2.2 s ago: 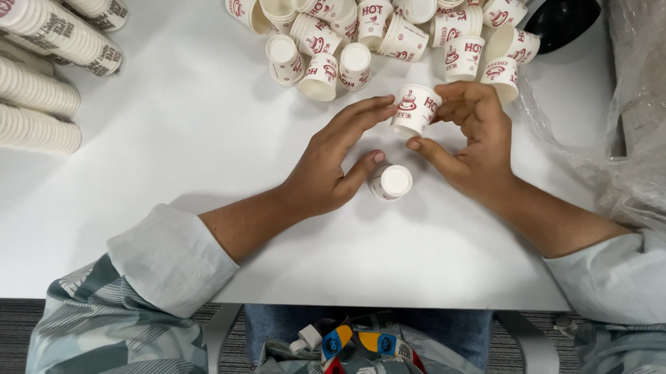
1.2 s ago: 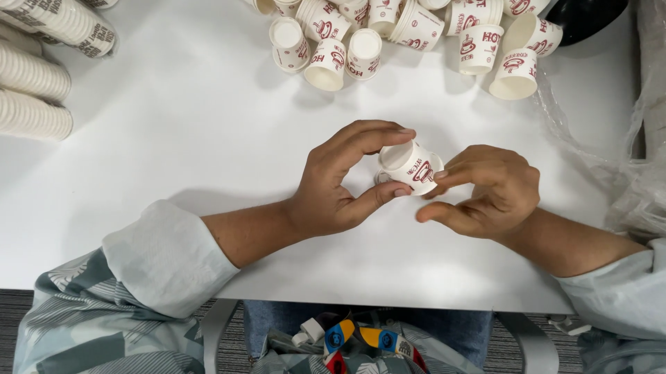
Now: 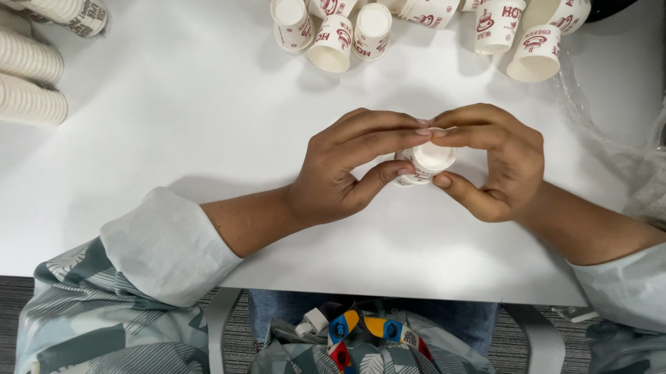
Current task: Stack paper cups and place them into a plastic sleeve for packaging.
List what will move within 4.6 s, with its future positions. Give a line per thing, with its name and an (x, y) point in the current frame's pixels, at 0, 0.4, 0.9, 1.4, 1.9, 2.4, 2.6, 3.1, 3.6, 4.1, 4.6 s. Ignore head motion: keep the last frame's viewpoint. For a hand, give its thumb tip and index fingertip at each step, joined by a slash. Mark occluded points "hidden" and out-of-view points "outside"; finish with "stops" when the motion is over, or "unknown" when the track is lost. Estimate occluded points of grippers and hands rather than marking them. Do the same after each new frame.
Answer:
white paper cup with red print: (429, 156) (427, 163) (425, 167) (414, 171) (411, 170) (413, 152) (413, 152) (413, 147) (411, 143) (410, 151) (406, 166)
left hand: (413, 168)/(426, 133) (413, 177)/(425, 157) (412, 178)/(420, 161) (419, 183)/(404, 174) (406, 196)/(411, 161) (417, 184)/(418, 134) (417, 184)/(419, 135) (414, 186)/(415, 129) (412, 181)/(407, 126) (405, 179)/(416, 128) (400, 188)/(415, 147)
right hand: (432, 170)/(442, 135) (429, 177)/(439, 150) (425, 182)/(434, 157) (422, 188)/(430, 155) (424, 188)/(430, 117) (422, 181)/(430, 118) (422, 178)/(433, 122) (425, 179)/(441, 120) (430, 167)/(443, 121) (416, 174)/(432, 117) (413, 185)/(415, 123)

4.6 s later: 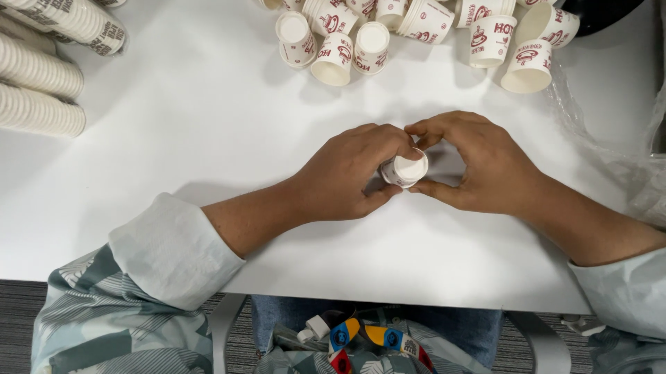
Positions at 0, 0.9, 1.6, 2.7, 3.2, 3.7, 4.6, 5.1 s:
white paper cup with red print: (491, 42) (491, 42) (434, 125) (430, 154) (437, 165) (423, 156) (425, 172) (426, 175)
left hand: (401, 190)/(414, 151) (410, 194)/(406, 135) (407, 172)/(405, 105) (418, 195)/(414, 143) (417, 190)/(421, 150) (407, 168)/(417, 131) (413, 188)/(428, 166) (416, 194)/(428, 173)
right hand: (414, 188)/(415, 129) (434, 110)/(465, 48) (421, 163)/(432, 153) (450, 170)/(456, 136) (432, 200)/(468, 142) (442, 165)/(446, 144) (433, 194)/(441, 163) (434, 190)/(443, 167)

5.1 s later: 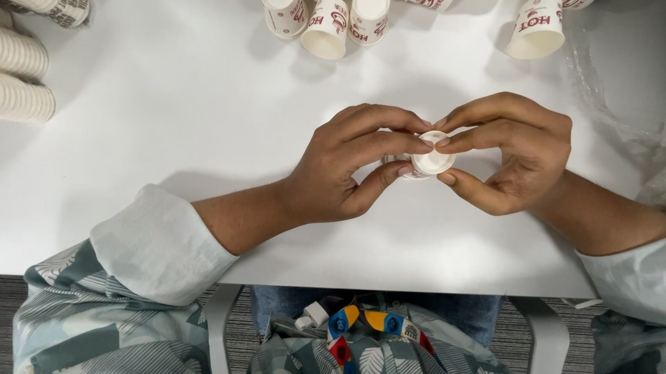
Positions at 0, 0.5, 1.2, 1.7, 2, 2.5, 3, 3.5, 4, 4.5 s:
white paper cup with red print: (538, 30) (538, 30) (538, 30) (522, 23) (507, 87) (453, 135) (442, 143) (437, 142) (437, 150) (440, 160)
left hand: (417, 172)/(430, 149) (407, 170)/(417, 157) (399, 169)/(397, 153) (384, 124)/(388, 108) (409, 168)/(412, 122) (421, 187)/(436, 119) (415, 168)/(412, 126) (408, 182)/(421, 106) (416, 174)/(434, 132) (415, 183)/(439, 144)
right hand: (437, 166)/(448, 141) (432, 170)/(441, 148) (457, 97)/(472, 70) (475, 50)/(498, 4) (466, 115)/(517, 60) (456, 145)/(471, 112) (433, 173)/(449, 136) (443, 164)/(458, 125) (444, 169)/(453, 143) (450, 166)/(455, 149)

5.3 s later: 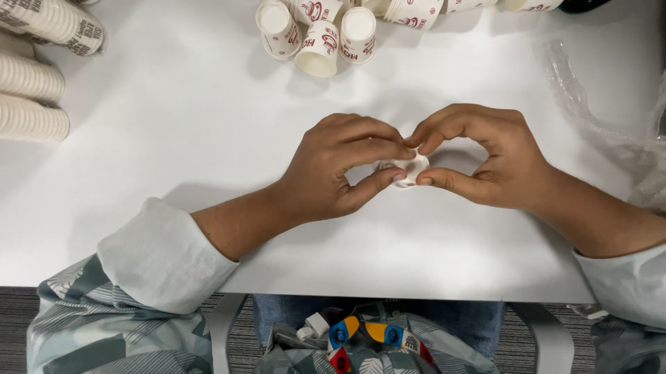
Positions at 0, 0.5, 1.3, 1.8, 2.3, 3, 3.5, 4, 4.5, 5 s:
white paper cup with red print: (318, 49) (318, 49) (396, 114) (413, 136) (423, 133) (427, 143) (426, 164) (420, 162) stops
left hand: (404, 179)/(408, 161) (363, 89)/(349, 42) (402, 158)/(381, 136) (403, 169)/(414, 165) (395, 158)/(405, 107) (414, 179)/(416, 120) (411, 187)/(426, 150) (408, 185)/(419, 151) (401, 181)/(408, 158) (381, 96)/(384, 16)
right hand: (425, 176)/(429, 151) (452, 103)/(433, 77) (427, 157)/(430, 121) (440, 147)/(444, 121) (440, 153)/(458, 114) (440, 156)/(447, 120) (433, 177)/(450, 157) (434, 170)/(444, 154) (428, 176)/(436, 165) (456, 94)/(444, 58)

